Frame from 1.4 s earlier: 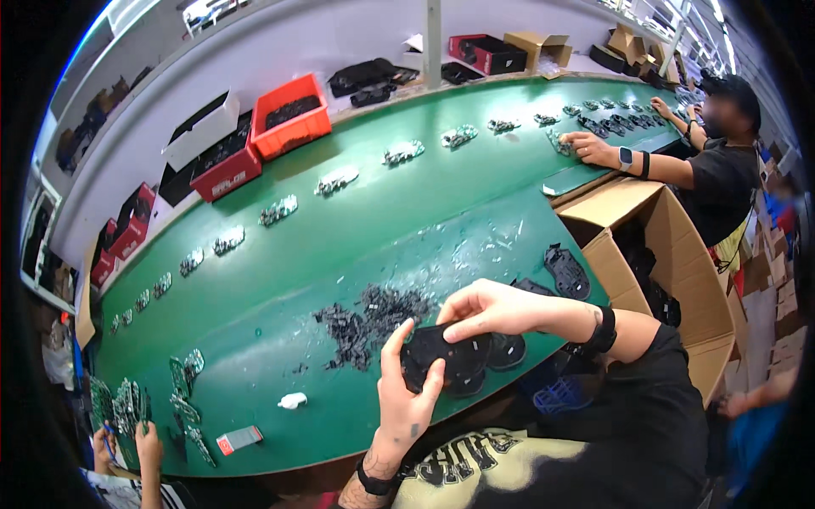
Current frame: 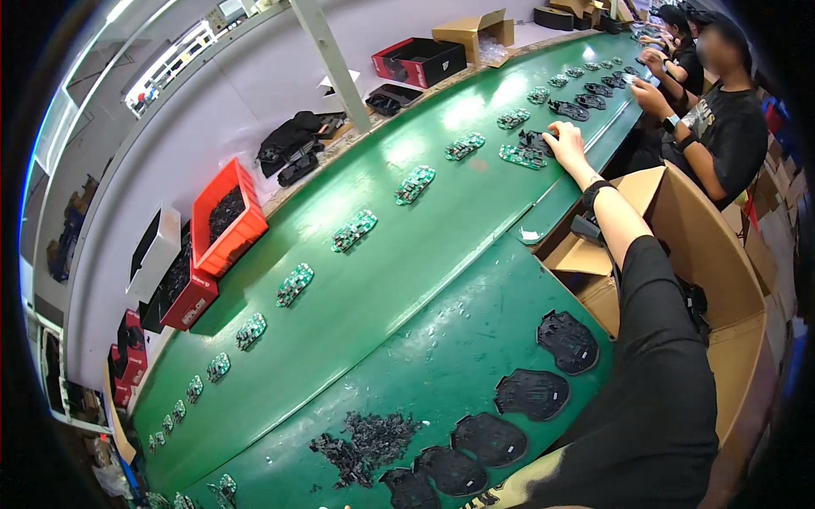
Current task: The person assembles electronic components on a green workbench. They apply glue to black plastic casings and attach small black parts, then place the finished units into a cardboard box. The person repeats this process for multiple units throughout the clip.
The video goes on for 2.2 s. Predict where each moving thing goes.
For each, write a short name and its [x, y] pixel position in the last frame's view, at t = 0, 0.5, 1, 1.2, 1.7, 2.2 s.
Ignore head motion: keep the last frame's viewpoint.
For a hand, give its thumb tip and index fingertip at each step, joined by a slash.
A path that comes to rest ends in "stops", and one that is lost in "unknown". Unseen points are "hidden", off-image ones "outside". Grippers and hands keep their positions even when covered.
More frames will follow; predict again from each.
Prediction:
green circuit board: [522, 157] [522, 151] [543, 121] [560, 148] [567, 166] [558, 168]
right hand: [543, 135]/[549, 128] [522, 161]/[524, 141] [534, 124]/[542, 118] [551, 140]/[556, 130] [572, 173]/[571, 161] [571, 161]/[555, 151]

